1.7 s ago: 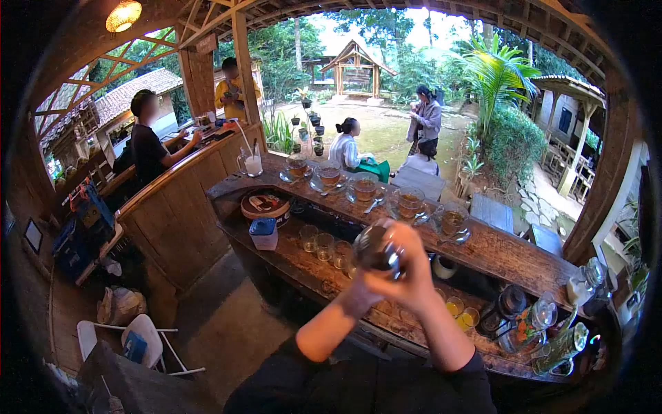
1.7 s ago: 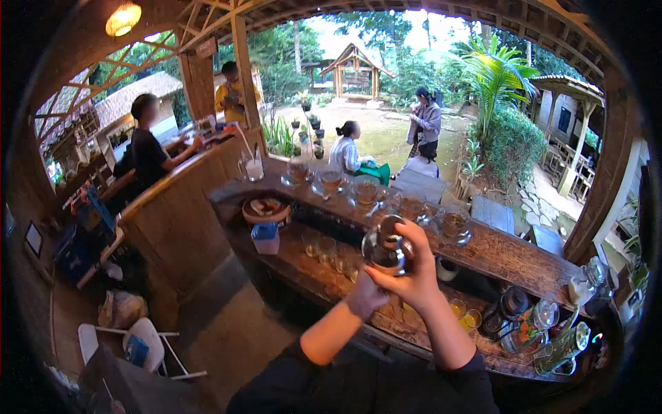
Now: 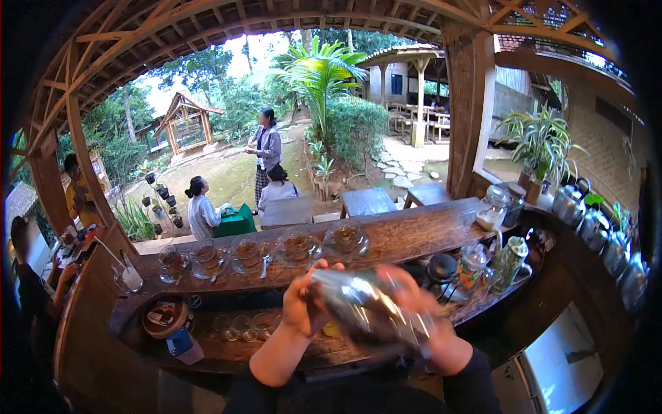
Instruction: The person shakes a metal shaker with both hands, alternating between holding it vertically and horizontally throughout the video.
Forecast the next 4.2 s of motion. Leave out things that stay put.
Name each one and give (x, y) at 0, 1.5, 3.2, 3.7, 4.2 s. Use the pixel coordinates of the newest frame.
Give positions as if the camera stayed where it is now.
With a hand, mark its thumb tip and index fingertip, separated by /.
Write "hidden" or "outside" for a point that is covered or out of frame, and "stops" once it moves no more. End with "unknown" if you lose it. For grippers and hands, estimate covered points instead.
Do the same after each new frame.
stainless steel cocktail shaker: (370, 308) (583, 235) (494, 352) (520, 334) (568, 255)
left hand: (309, 276)/(325, 264) (555, 228)/(558, 239) (473, 240)/(490, 248) (511, 241)/(527, 246) (544, 221)/(547, 227)
right hand: (391, 299)/(379, 275) (593, 250)/(617, 231) (486, 367)/(530, 335) (529, 326)/(548, 272) (553, 288)/(588, 252)

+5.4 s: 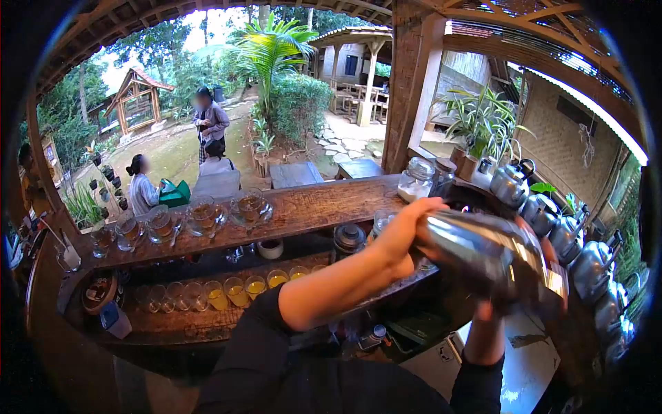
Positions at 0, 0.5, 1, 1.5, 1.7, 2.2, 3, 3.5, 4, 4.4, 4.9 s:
stainless steel cocktail shaker: (493, 261) (367, 360) (249, 352) (262, 258) (274, 281) (346, 238) (453, 252) (400, 228) (294, 250) (212, 278) (135, 310)
left hand: (441, 201)/(455, 209) (355, 208)/(391, 224) (240, 226)/(277, 244) (252, 192)/(274, 206) (240, 178)/(264, 185) (312, 163)/(334, 172) (426, 177)/(440, 185) (352, 200)/(366, 203) (268, 244)/(287, 231) (197, 267)/(211, 250) (135, 258)/(146, 253)
right hand: (483, 287)/(547, 246) (371, 383)/(468, 333) (257, 380)/(334, 310) (224, 300)/(306, 252) (313, 387)/(400, 255) (309, 308)/(397, 220) (430, 225)/(500, 183) (441, 238)/(409, 204) (293, 288)/(315, 229) (218, 316)/(202, 273) (130, 337)/(113, 338)

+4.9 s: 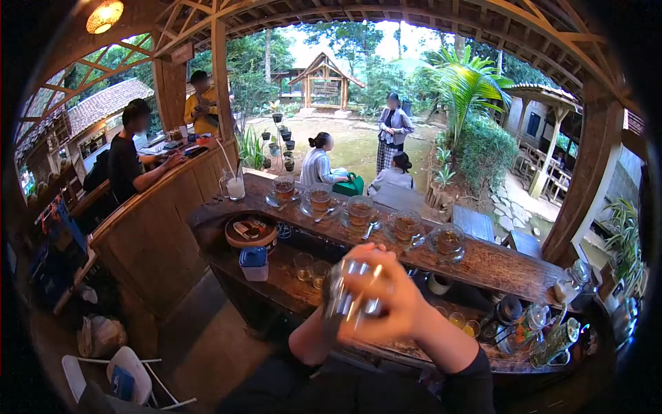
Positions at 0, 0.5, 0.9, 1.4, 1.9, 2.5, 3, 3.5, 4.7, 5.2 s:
stainless steel cocktail shaker: (354, 295) (298, 291) (301, 281) (327, 264) (383, 238) (386, 292) (372, 288) (332, 283) (306, 249) (314, 250)
left hand: (362, 244)/(377, 245) (317, 220)/(329, 228) (324, 217)/(338, 224) (341, 194)/(352, 197) (378, 220)/(394, 223) (382, 225)/(396, 227) (363, 220)/(378, 222) (336, 224)/(344, 226) (317, 192)/(329, 196) (325, 192)/(337, 195)
right hand: (350, 321)/(346, 322) (290, 362)/(265, 335) (286, 331)/(270, 338) (317, 316)/(300, 338) (383, 278)/(386, 264) (396, 338)/(391, 332) (376, 340)/(378, 347) (336, 332)/(330, 342) (300, 305)/(281, 315) (306, 289)/(288, 292)

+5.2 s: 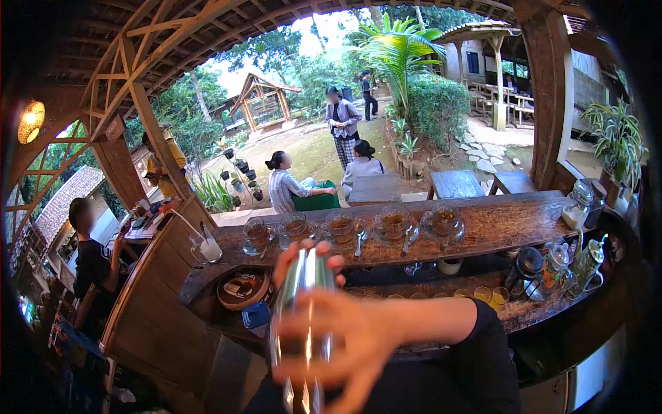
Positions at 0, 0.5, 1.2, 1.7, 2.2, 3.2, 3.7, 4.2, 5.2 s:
stainless steel cocktail shaker: (306, 326) (318, 279) (304, 347) (356, 327) (575, 283) hidden hidden hidden hidden
left hand: (293, 244)/(307, 243) (308, 272)/(323, 261) (277, 277)/(291, 277) (345, 259)/(364, 249) (546, 257)/(553, 263) unknown
right hand: (316, 374)/(298, 398) (316, 305)/(304, 272) (322, 408)/(297, 411) (362, 371)/(337, 339) (565, 305)/(593, 268) unknown

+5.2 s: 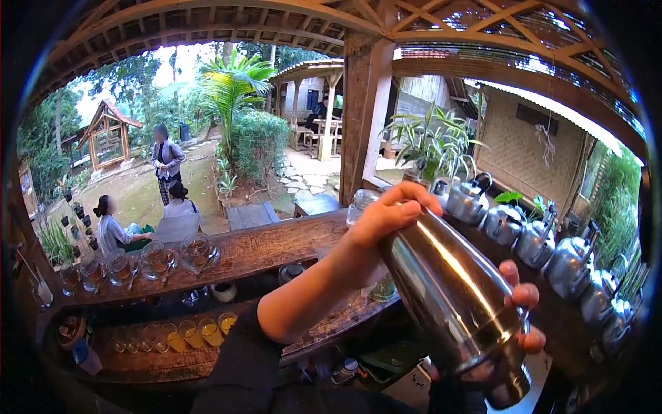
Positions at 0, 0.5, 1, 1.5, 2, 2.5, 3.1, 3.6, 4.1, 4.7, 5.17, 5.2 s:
stainless steel cocktail shaker: (457, 298) (456, 264) (421, 213) (445, 226) (428, 318) (435, 308) (420, 215) (430, 241) (417, 311) (245, 271) (132, 294) (132, 292)
left hand: (409, 198)/(425, 200) (389, 193)/(407, 195) (375, 204)/(393, 208) (376, 203)/(392, 209) (380, 215)/(406, 216) (389, 206)/(411, 210) (376, 204)/(389, 211) (367, 205)/(385, 210) (372, 235)/(390, 231) (224, 263)/(239, 252) (133, 324)/(139, 305) (132, 329)/(138, 311)
right hand: (452, 348)/(526, 299) (460, 302)/(504, 231) (420, 224)/(482, 183) (445, 233)/(498, 212) (476, 281)/(491, 230) (433, 389)/(499, 323) (427, 234)/(481, 187) (415, 271)/(485, 221) (454, 283)/(444, 241) (259, 319)/(242, 266) (147, 344)/(117, 301) (138, 330)/(114, 284)

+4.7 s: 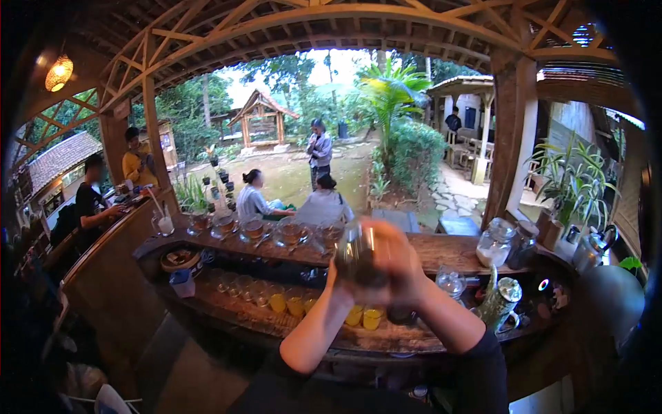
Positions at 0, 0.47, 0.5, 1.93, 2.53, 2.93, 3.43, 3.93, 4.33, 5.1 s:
stainless steel cocktail shaker: (362, 257) (257, 242) (258, 242) (177, 248) (189, 231) (190, 228) (202, 227) (183, 261) (207, 265) (273, 272)
left hand: (348, 247)/(365, 242) (246, 265)/(259, 254) (243, 269)/(256, 258) (190, 222)/(198, 219) (200, 224)/(205, 219) (201, 223)/(213, 219) (206, 218)/(211, 218) (204, 224)/(210, 226) (231, 238)/(238, 241) (264, 269)/(274, 270)
right hand: (355, 297)/(358, 247) (250, 279)/(242, 241) (249, 268)/(244, 229) (166, 263)/(162, 234) (169, 247)/(168, 222) (171, 244)/(172, 216) (181, 243)/(182, 216) (170, 279)/(166, 248) (195, 282)/(188, 249) (263, 296)/(256, 259)

